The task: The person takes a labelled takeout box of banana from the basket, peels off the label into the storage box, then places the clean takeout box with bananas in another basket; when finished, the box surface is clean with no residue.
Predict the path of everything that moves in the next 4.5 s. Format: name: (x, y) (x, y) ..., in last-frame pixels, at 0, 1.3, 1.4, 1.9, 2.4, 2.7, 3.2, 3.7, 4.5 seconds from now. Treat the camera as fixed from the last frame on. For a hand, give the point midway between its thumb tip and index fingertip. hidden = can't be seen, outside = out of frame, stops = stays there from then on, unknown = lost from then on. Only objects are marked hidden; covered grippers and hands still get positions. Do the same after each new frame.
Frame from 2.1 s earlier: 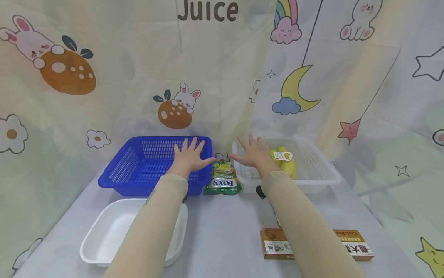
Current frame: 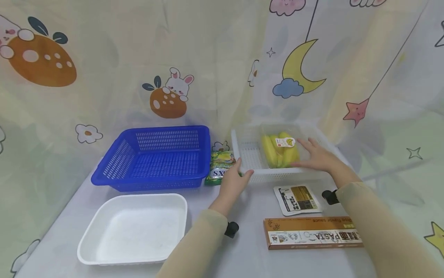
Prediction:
clear plastic box of bananas: (280, 149) (280, 149) (280, 149) (282, 147) (283, 145) (283, 144) (282, 136) (274, 135) (265, 153)
white banana label sticker: (285, 142) (285, 142) (285, 142) (286, 142) (286, 139) (286, 137) (286, 128) (278, 124) (266, 141)
left hand: (248, 164) (248, 163) (249, 163) (248, 163) (249, 163) (249, 163) (246, 160) (241, 154) (219, 142)
right hand: (297, 151) (299, 152) (300, 152) (300, 153) (300, 151) (301, 149) (303, 141) (298, 138) (290, 156)

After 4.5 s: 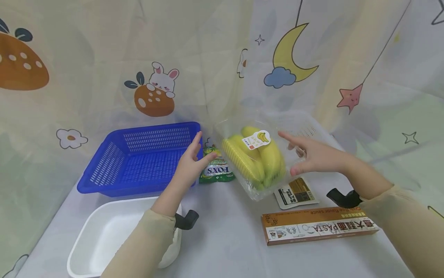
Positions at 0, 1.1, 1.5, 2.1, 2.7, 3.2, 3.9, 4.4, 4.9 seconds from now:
clear plastic box of bananas: (254, 158) (246, 188) (240, 195) (230, 207) (227, 214) (225, 215) stops
white banana label sticker: (257, 140) (247, 171) (240, 180) (228, 197) (226, 206) stops
left hand: (209, 141) (211, 167) (204, 185) (197, 212) (198, 223) stops
right hand: (284, 151) (286, 172) (281, 173) (268, 177) (260, 183) (256, 185) stops

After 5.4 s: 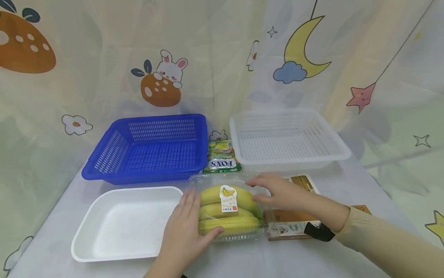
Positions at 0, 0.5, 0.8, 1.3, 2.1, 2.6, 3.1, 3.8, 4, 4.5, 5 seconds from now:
white banana label sticker: (228, 198) (228, 198) (228, 198) (228, 199) (228, 199) (229, 195) (228, 194) (217, 193) (206, 192) (165, 190) (136, 196)
right hand: (250, 193) (235, 197) (235, 199) (234, 198) (230, 193) (231, 189) (231, 188) (220, 185) (209, 184) (169, 181) (135, 187)

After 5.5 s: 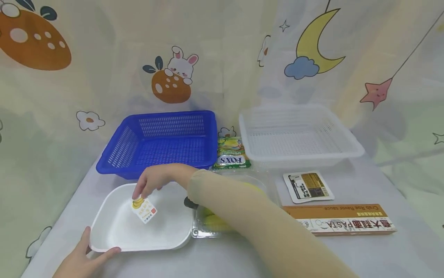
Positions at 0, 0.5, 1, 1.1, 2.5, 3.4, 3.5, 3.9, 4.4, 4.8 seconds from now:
white banana label sticker: (144, 208) (150, 218) (156, 219) (156, 219) (147, 223) stops
left hand: (100, 239) (101, 238) (102, 238) (102, 238) (108, 225) (199, 209) (201, 210) (204, 210) stops
right hand: (137, 200) (146, 212) (153, 215) (153, 215) (171, 165) (259, 172) (263, 179) (271, 201) (268, 211) (265, 210)

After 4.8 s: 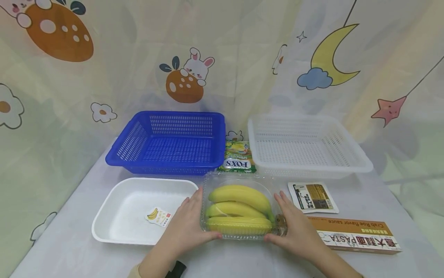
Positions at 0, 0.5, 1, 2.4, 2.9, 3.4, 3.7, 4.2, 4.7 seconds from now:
clear plastic box of bananas: (239, 208) (241, 208) (239, 202) (187, 135) (180, 135) (179, 139) (178, 141) stops
left hand: (212, 212) (213, 211) (207, 203) (157, 134) unknown
right hand: (270, 216) (273, 216) (276, 211) (211, 135) (203, 135) (198, 141) unknown

